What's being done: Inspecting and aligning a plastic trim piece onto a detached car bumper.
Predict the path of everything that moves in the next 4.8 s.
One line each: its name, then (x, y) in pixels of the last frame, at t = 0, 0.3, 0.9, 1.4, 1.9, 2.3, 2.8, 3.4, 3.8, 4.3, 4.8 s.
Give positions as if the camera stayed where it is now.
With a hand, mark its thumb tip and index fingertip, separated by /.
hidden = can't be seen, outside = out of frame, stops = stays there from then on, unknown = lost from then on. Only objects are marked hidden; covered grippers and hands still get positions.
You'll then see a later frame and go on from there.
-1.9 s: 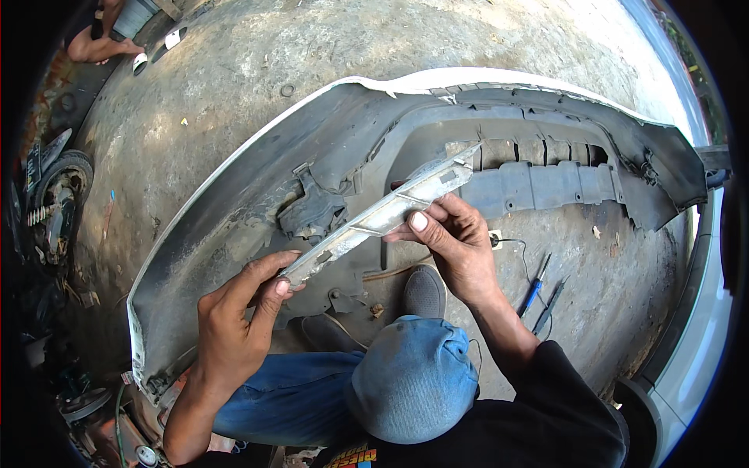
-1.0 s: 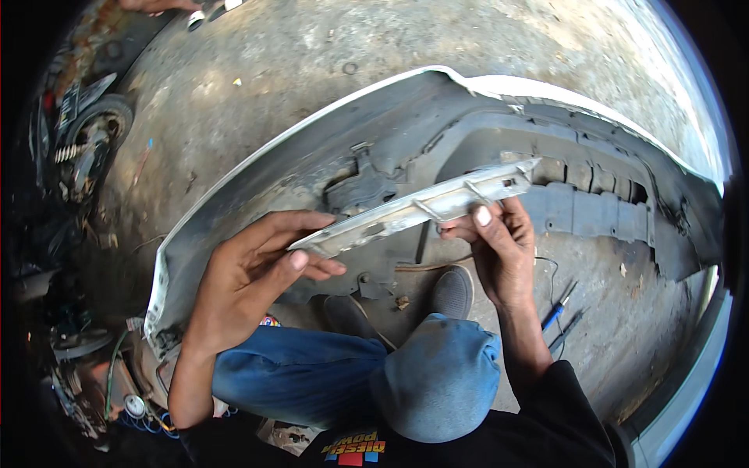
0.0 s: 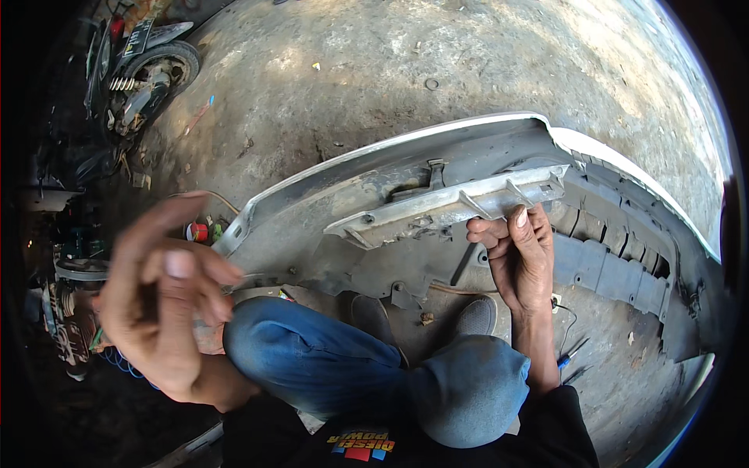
long gray ribbed plastic trim bracket: (451, 206) (407, 180) (399, 175) (409, 164) (407, 165) (406, 164) (411, 164) (408, 165) (401, 168) (385, 175) (384, 175)
left hand: (185, 251)/(196, 198) (186, 201)/(201, 160) (277, 209)/(283, 176) (264, 207)/(268, 177) (263, 209)/(268, 179) (262, 210)/(268, 178) (271, 229)/(272, 177) (262, 225)/(272, 175) (259, 222)/(272, 175) (265, 221)/(280, 174) (266, 222)/(281, 172)
right hand: (523, 212)/(501, 193) (487, 175)/(472, 182) (473, 172)/(466, 185) (465, 169)/(447, 169) (459, 171)/(436, 167) (462, 168)/(436, 161) (466, 167)/(452, 173) (470, 164)/(460, 180) (472, 159)/(469, 183) (480, 167)/(461, 172) (480, 166)/(463, 178)

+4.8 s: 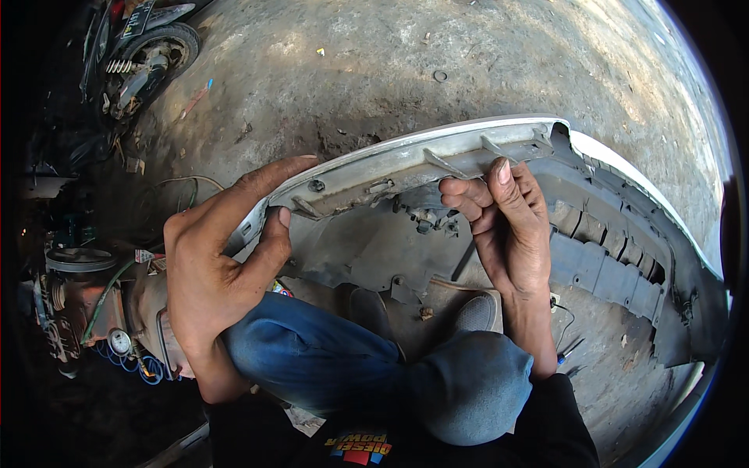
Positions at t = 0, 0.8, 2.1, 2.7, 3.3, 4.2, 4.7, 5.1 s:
long gray ribbed plastic trim bracket: (412, 168) (526, 355) (493, 393) hidden hidden hidden hidden hidden
gray ribbed plastic trim bracket with jagged end: (571, 373) (571, 373) (565, 384) (546, 276) (511, 274) (475, 262) (501, 233) (542, 226)
left hand: (276, 215)/(295, 159) (244, 173)/(218, 146) unknown
right hand: (508, 166)/(488, 176) (537, 351)/(528, 355) (560, 381)/(561, 383) (568, 297)/(559, 286) (544, 287)/(523, 281) (499, 307)/(489, 280) (500, 287)/(484, 254) (555, 220)/(536, 183)

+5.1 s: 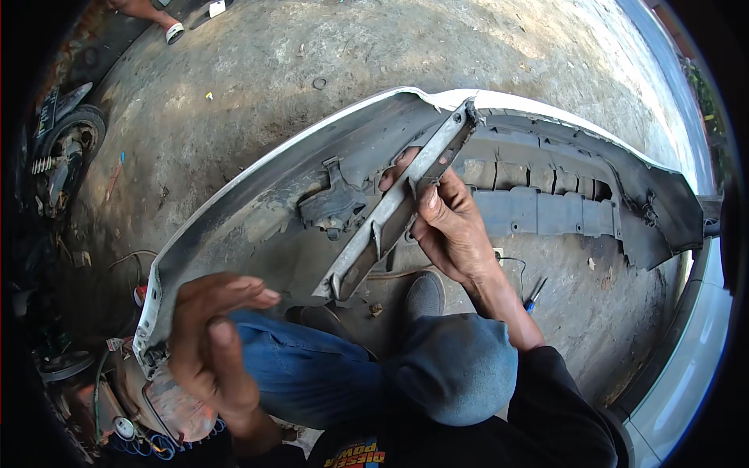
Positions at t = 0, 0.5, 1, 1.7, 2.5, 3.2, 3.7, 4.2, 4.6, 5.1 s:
gray ribbed plastic trim bracket with jagged end: (398, 205) (309, 193) (277, 191) (280, 179) (290, 172) stops
left hand: (220, 313)/(243, 280) (185, 372)/(153, 302) (219, 315)/(142, 281) (249, 272)/(183, 188) (229, 255)/(223, 200) (232, 256)/(223, 204) (236, 256)/(224, 203) (234, 257)/(225, 204) stops
right hand: (422, 191)/(399, 161) (354, 162)/(340, 140) (340, 149)/(325, 166) (325, 153)/(309, 168) (313, 160)/(296, 165) (310, 161)/(295, 162) (314, 161)/(300, 162) (315, 158)/(297, 158) (310, 159)/(297, 161) (314, 157)/(300, 169)

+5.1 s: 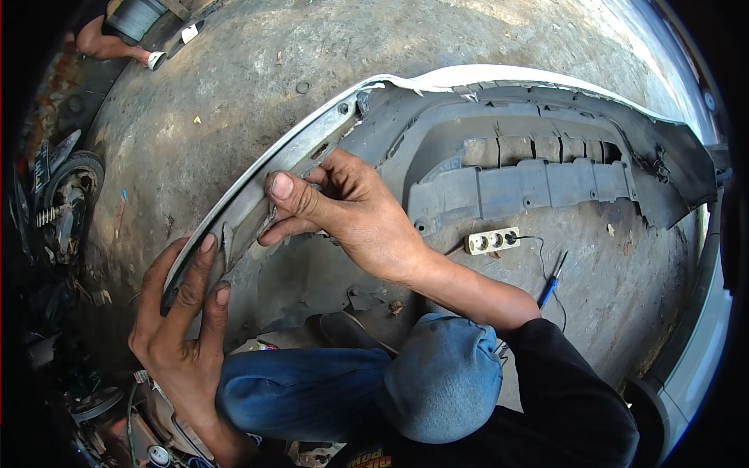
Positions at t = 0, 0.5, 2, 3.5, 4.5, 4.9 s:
gray ribbed plastic trim bracket with jagged end: (260, 195) (264, 197) (268, 196) (266, 192) (268, 185) (319, 132)
left hand: (219, 287)/(205, 239) (223, 289)/(208, 243) (219, 295)/(208, 245) (214, 297)/(207, 253) (252, 254)/(206, 191) (321, 161)/(302, 116)
right hand: (277, 173)/(275, 185) (339, 122)/(304, 163) (349, 116)/(329, 138) (374, 95)/(358, 104) stops

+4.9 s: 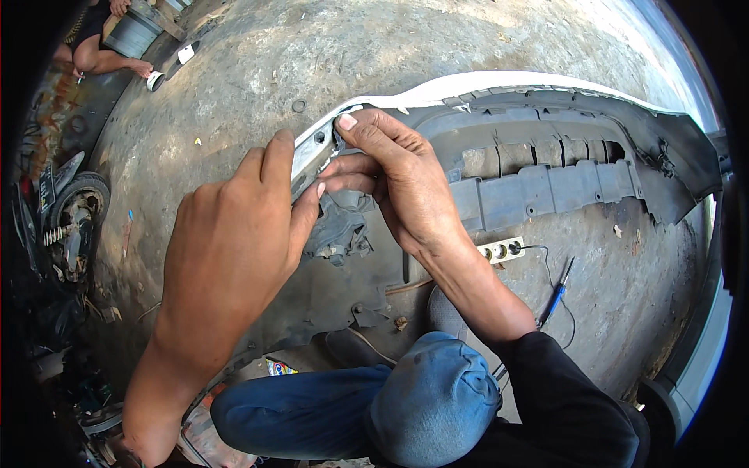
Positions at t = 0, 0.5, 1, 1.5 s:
left hand: (304, 194)/(284, 148) (301, 191)/(283, 138) (293, 206)/(277, 145) (293, 204)/(277, 146)

